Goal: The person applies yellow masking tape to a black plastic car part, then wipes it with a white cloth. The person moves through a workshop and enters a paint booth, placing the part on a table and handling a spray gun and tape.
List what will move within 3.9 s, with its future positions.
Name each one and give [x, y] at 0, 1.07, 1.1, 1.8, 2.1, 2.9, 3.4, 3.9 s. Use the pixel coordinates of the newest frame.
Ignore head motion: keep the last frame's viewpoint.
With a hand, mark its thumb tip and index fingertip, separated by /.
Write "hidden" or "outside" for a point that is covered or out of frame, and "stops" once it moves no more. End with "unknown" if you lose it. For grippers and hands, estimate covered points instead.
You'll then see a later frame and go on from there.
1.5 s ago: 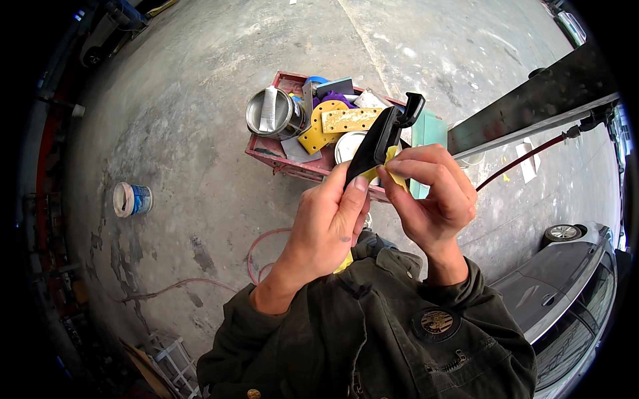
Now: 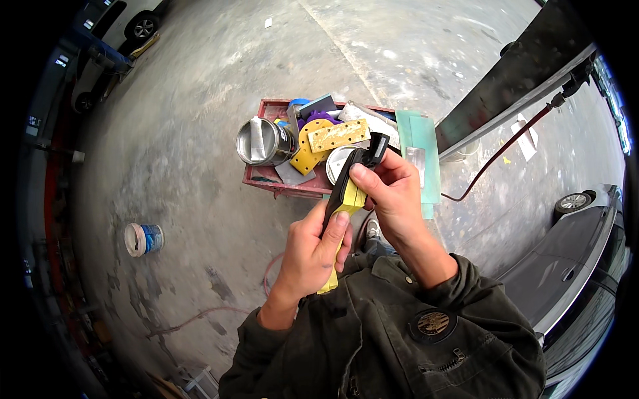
black car door handle with yellow masking tape: [345, 198] [337, 188] [338, 185] [331, 165] [326, 177] [308, 209] [201, 287] [160, 335]
left hand: [344, 211]/[352, 213] [296, 216]/[333, 200] [292, 218]/[333, 201] [308, 217]/[316, 188] [315, 225]/[311, 194] [308, 256]/[287, 236] [240, 305]/[220, 302] [198, 338]/[187, 342]
right hand: [349, 171]/[353, 164] [320, 222]/[323, 186] [318, 228]/[320, 192] [339, 241]/[320, 207] [381, 164]/[369, 150] [344, 155]/[330, 160] [220, 313]/[219, 306] [162, 308]/[178, 322]

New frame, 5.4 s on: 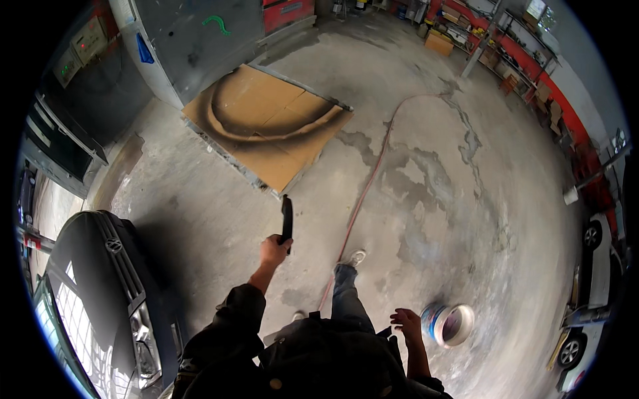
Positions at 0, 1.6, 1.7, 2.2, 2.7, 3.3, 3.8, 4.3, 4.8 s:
black car door handle with yellow masking tape: [288, 223] [292, 119] [292, 119] hidden hidden hidden hidden hidden hidden
left hand: [291, 241]/[284, 243] [361, 130]/[364, 135] [370, 114]/[373, 118] [344, 51]/[345, 53] [359, 31]/[356, 33] [360, 15]/[360, 15] [370, 13]/[370, 13] [375, 3]/[375, 3] outside
right hand: [399, 310]/[395, 310] [430, 70]/[431, 73] [426, 60]/[427, 63] [421, 49]/[423, 53] [419, 48]/[420, 52] [410, 25]/[409, 27] [412, 21]/[412, 22] [409, 15]/[409, 16] [416, 12]/[415, 13]

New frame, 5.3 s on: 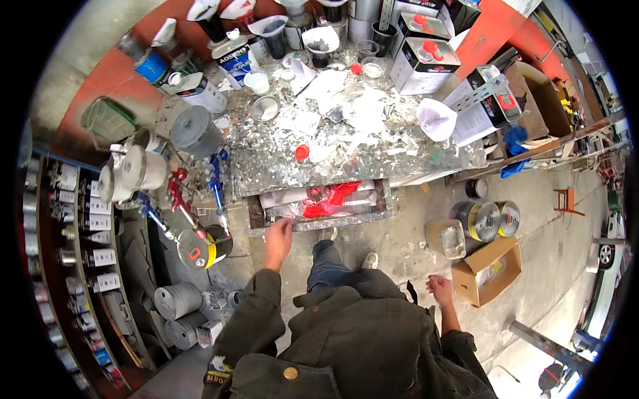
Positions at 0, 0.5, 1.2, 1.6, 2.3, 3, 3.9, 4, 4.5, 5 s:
roll of white wipes: [287, 209] [292, 205] [330, 216] [357, 219] [356, 228] [338, 216] hidden hidden hidden hidden
white wiping cloth: hidden hidden hidden hidden [392, 240] [436, 270] [493, 291] [497, 290] [462, 281] [440, 272]
left hand: [289, 228]/[288, 223] [296, 208]/[293, 191] [319, 232]/[335, 201] [342, 198]/[360, 201] [358, 212]/[354, 201] [423, 261]/[425, 253] [496, 285]/[495, 282] [495, 283]/[499, 281] [470, 251]/[473, 254] [454, 248]/[457, 252]
right hand: [432, 276]/[428, 278] [415, 313]/[412, 312] [369, 248]/[372, 232] [379, 228]/[377, 230] [429, 219]/[418, 224] [470, 274]/[463, 263] [493, 309]/[490, 303] [498, 310]/[494, 298] [464, 286]/[463, 282] [440, 277]/[441, 274]

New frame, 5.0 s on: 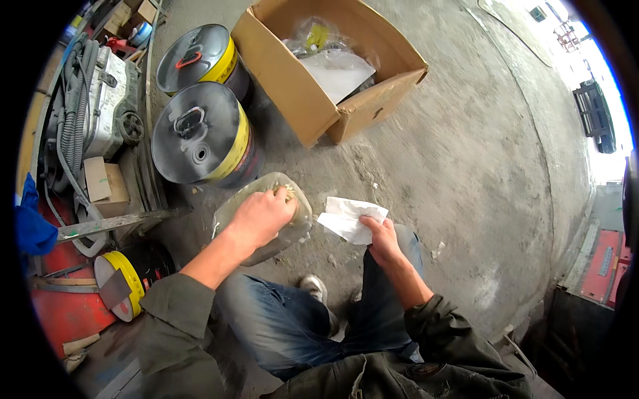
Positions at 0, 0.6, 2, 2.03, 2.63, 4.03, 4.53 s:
white wiping cloth: [351, 219] [352, 212] [358, 222] [359, 218] [282, 195] [370, 164] [294, 188]
clear plastic jug: [264, 218] [264, 218] [264, 218] [264, 218] [257, 219] [299, 190] [264, 208]
yellowish jug cap: [286, 194] [283, 191] [282, 203] [283, 201] [212, 212] [340, 156] [227, 197]
left hand: [279, 216]/[286, 203] [281, 213]/[283, 200] [285, 215]/[283, 193] [284, 212]/[281, 189] [227, 206]/[217, 202] [358, 161]/[330, 154] [242, 193]/[226, 188]
right hand: [363, 219]/[356, 213] [361, 210]/[356, 206] [368, 219]/[363, 214] [368, 216]/[362, 211] [299, 217]/[286, 190] [365, 180]/[376, 163] [301, 215]/[295, 188]

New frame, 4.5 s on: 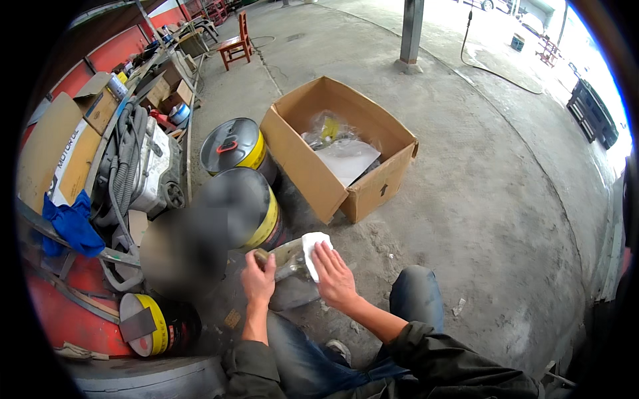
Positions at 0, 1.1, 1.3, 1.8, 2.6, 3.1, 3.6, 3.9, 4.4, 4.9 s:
white wiping cloth: [316, 252] [366, 266] [364, 266] [358, 270] [425, 299] [509, 285] [593, 132] [610, 132] [607, 142] [597, 90]
yellowish jug cap: [261, 258] [312, 257] [314, 260] [310, 255] hidden hidden hidden hidden hidden hidden
left hand: [273, 255]/[260, 251] [310, 271]/[303, 257] [311, 266]/[314, 251] [310, 268]/[306, 250] [312, 276]/[303, 267] [339, 244]/[344, 240] [508, 107]/[505, 110] [514, 107]/[510, 108] [535, 73]/[533, 74] [539, 86]/[536, 87]
right hand: [322, 276]/[317, 252] [380, 260]/[372, 257] [379, 260]/[370, 258] [372, 264]/[364, 262] [448, 289]/[430, 296] [523, 275]/[509, 280] [599, 134]/[593, 133] [616, 135]/[612, 133] [611, 143]/[607, 142] [600, 92]/[598, 91]

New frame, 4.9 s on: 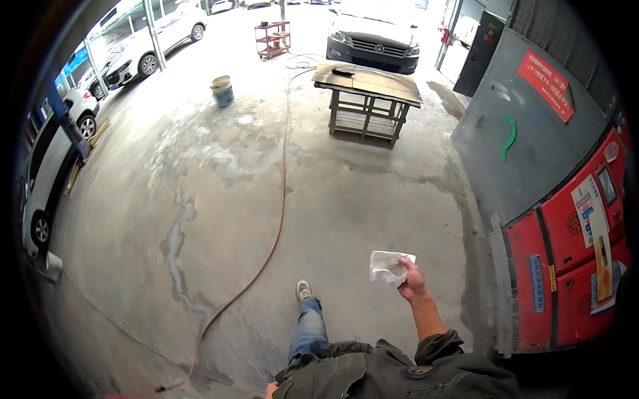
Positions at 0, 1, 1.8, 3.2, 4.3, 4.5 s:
black car door handle with yellow masking tape: [342, 72] [342, 72] [342, 72] [335, 45] [321, 37] [321, 38]
white wiping cloth: [390, 267] [365, 103] [351, 90] [343, 52] [331, 53] [325, 49]
left hand: [279, 381]/[277, 382] [283, 110]/[286, 108] [334, 79]/[335, 78] [331, 54]/[332, 57] [313, 44]/[319, 48] [314, 46]/[319, 49]
right hand: [402, 260]/[394, 257] [371, 99]/[367, 100] [359, 88]/[358, 92] [342, 59]/[339, 50] [330, 56]/[328, 49] [325, 52]/[324, 46]

